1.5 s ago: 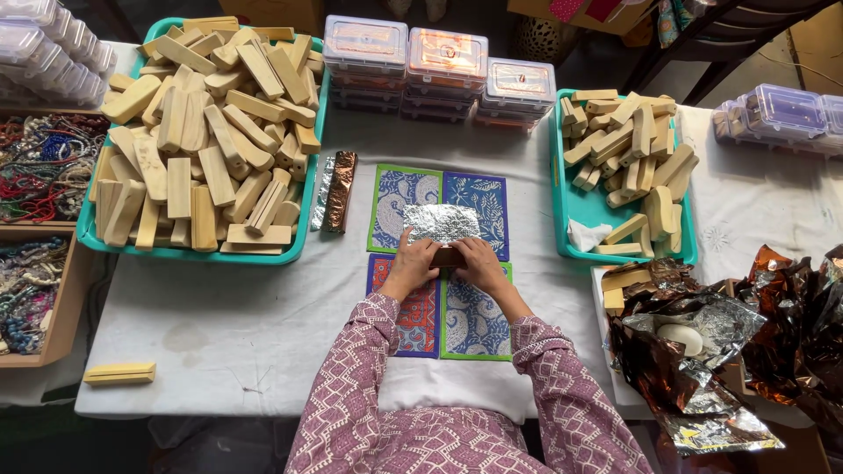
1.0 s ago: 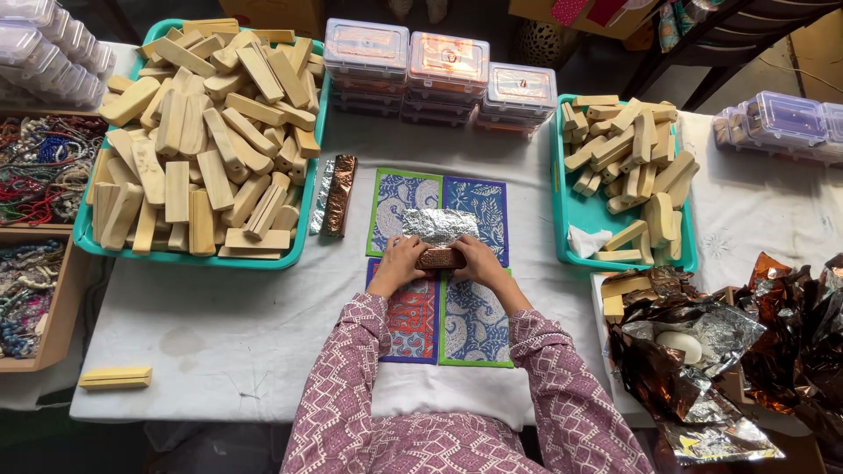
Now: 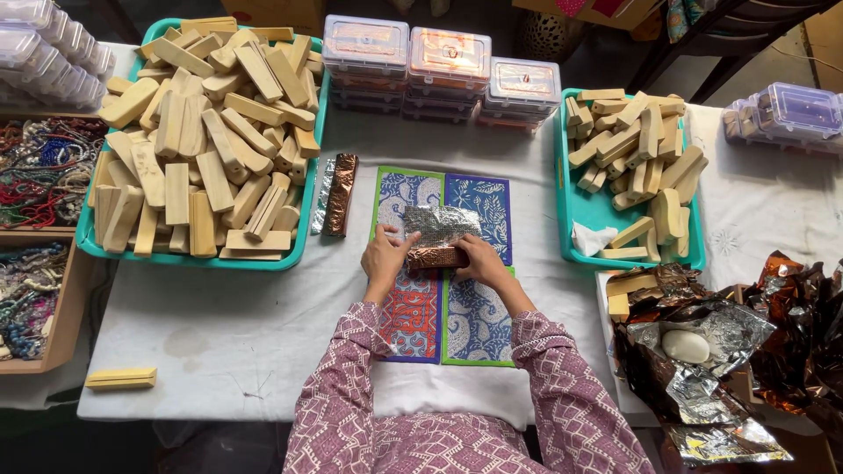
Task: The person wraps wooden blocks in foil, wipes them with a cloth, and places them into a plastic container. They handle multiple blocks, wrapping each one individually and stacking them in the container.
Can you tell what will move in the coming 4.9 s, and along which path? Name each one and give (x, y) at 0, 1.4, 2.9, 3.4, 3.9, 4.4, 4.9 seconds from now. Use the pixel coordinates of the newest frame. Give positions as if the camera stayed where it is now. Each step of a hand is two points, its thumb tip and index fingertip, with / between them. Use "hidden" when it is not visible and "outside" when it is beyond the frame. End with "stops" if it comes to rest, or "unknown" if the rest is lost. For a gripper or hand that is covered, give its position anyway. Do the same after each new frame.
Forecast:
left hand: (419, 237)/(393, 233) (434, 250)/(421, 239) (426, 258)/(436, 252) (422, 258)/(435, 254) (394, 237)/(382, 240) (407, 245)/(409, 240) (448, 252)/(441, 233)
right hand: (456, 276)/(451, 244) (456, 275)/(453, 243) (465, 253)/(458, 242) (461, 266)/(455, 246) stops

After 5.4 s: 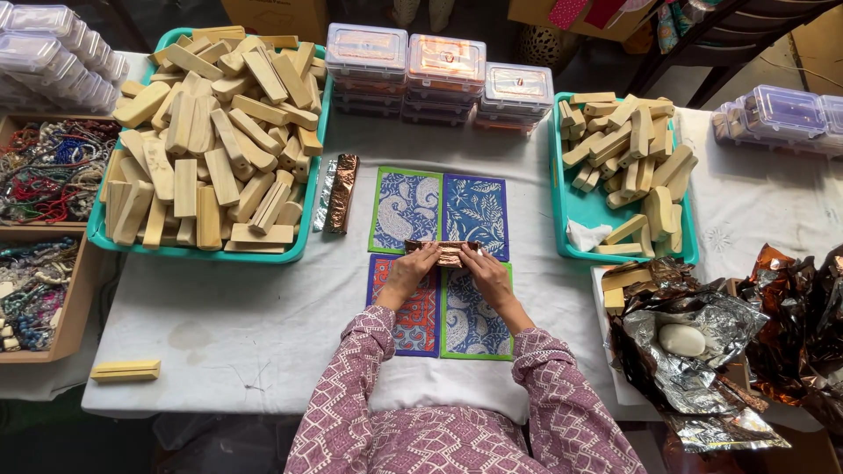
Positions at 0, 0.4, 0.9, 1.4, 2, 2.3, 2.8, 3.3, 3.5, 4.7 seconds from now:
right hand: (472, 267)/(460, 250) (469, 251)/(460, 242) (467, 243)/(462, 237) (478, 246)/(483, 246) (489, 237)/(488, 218) (476, 245)/(475, 242) (471, 245)/(468, 238) (475, 244)/(471, 237) (477, 246)/(476, 244) (454, 253)/(458, 233)

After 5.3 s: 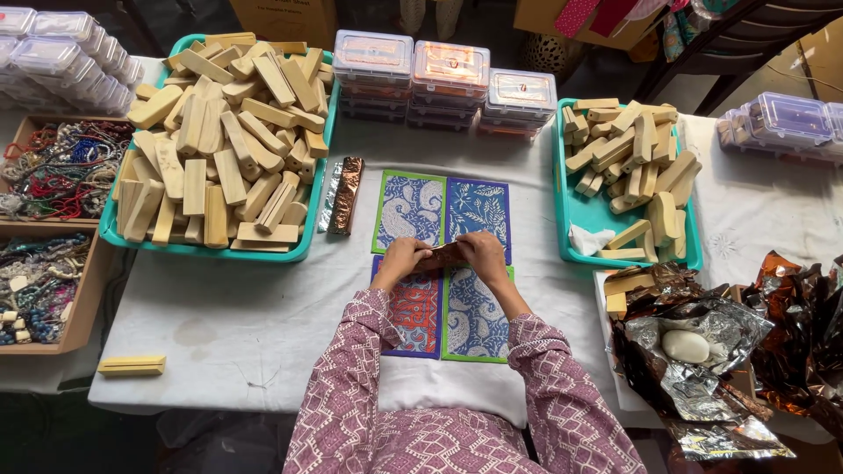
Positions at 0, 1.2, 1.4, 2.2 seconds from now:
copper foil-wrapped block: (440, 257) (365, 183) stops
left hand: (431, 253)/(430, 247) (362, 202)/(354, 203) (374, 208)/(355, 201) (377, 214)/(346, 191)
right hand: (457, 246)/(455, 241) (463, 267)/(468, 251) stops

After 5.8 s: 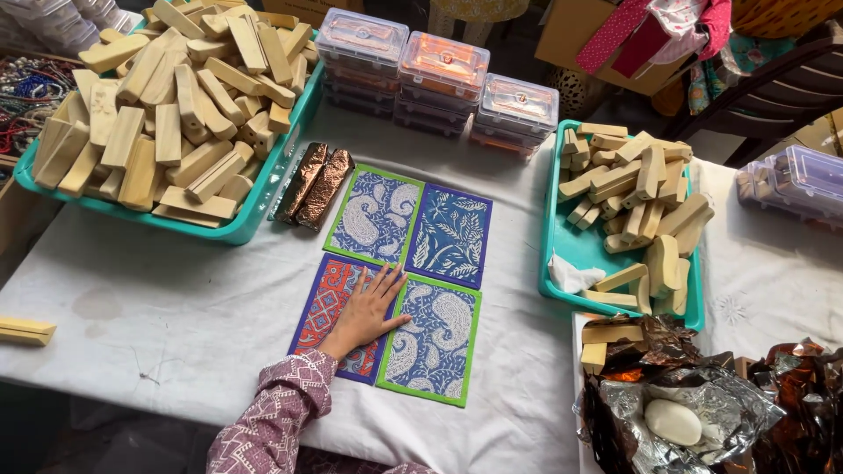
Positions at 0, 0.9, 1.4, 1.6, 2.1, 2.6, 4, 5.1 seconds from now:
clear plastic container with hinged lid: hidden hidden hidden (519, 261) (394, 247) (399, 256) (408, 271) (406, 267)
small white cloth: (574, 275) (574, 275) (574, 275) (574, 275) (574, 275) (574, 275) (524, 263) (348, 266)
left hand: (410, 320)/(405, 273) (404, 310)/(397, 268) (394, 308)/(382, 268) (374, 295)/(367, 266) (359, 256)/(348, 242) (357, 252)/(357, 232) (373, 276)/(367, 253) (386, 299)/(368, 256)

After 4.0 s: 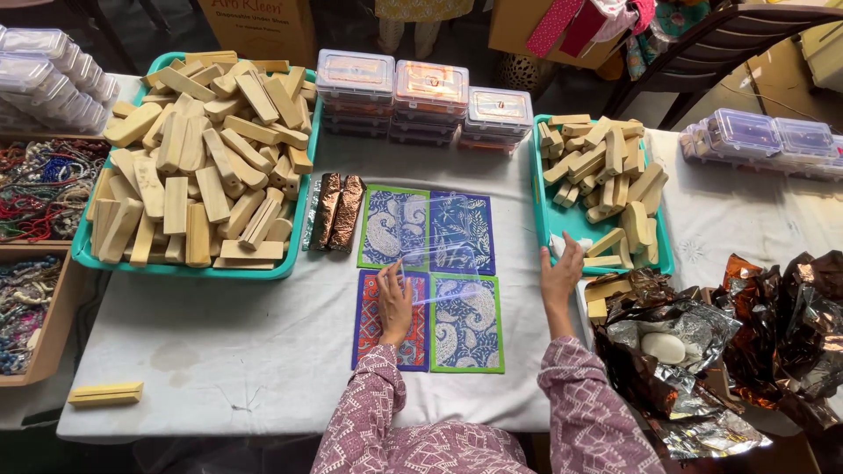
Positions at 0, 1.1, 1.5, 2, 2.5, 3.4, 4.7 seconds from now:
small white cloth: (569, 246) (413, 270) (440, 270) (415, 256) (446, 263) (426, 264) (440, 264)
left hand: (410, 281)/(401, 261) (424, 300)/(405, 262) (426, 300)/(404, 262) (423, 301)/(407, 263) (429, 300)/(405, 263) stops
right hand: (541, 248)/(560, 237) (421, 280)/(413, 263) (444, 287)/(441, 282) (412, 276)/(412, 273) (452, 277)/(452, 267) (443, 265)/(435, 259) (458, 269)/(451, 267)

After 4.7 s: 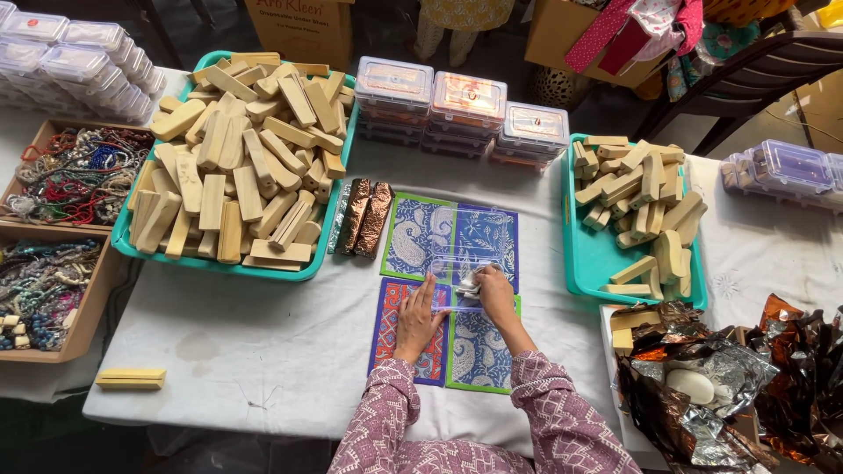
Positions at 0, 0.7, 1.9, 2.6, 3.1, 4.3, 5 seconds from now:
copper foil-wrapped block: (374, 217) (374, 217) (374, 217) (374, 217) (374, 217) (382, 207) (436, 245)
small white cloth: (469, 283) (440, 273) (460, 285) (442, 290) (594, 243) stops
left hand: (452, 312)/(431, 274) (444, 313)/(429, 275) (450, 312)/(431, 274) (449, 311)/(430, 274) (450, 310)/(431, 272) (391, 224)/(370, 212) (429, 250)/(409, 240)
right hand: (482, 284)/(474, 281) (441, 281)/(434, 278) (470, 283)/(460, 275) (453, 292)/(445, 281) (555, 251)/(576, 232) (455, 305)/(457, 283) (463, 291)/(471, 265)

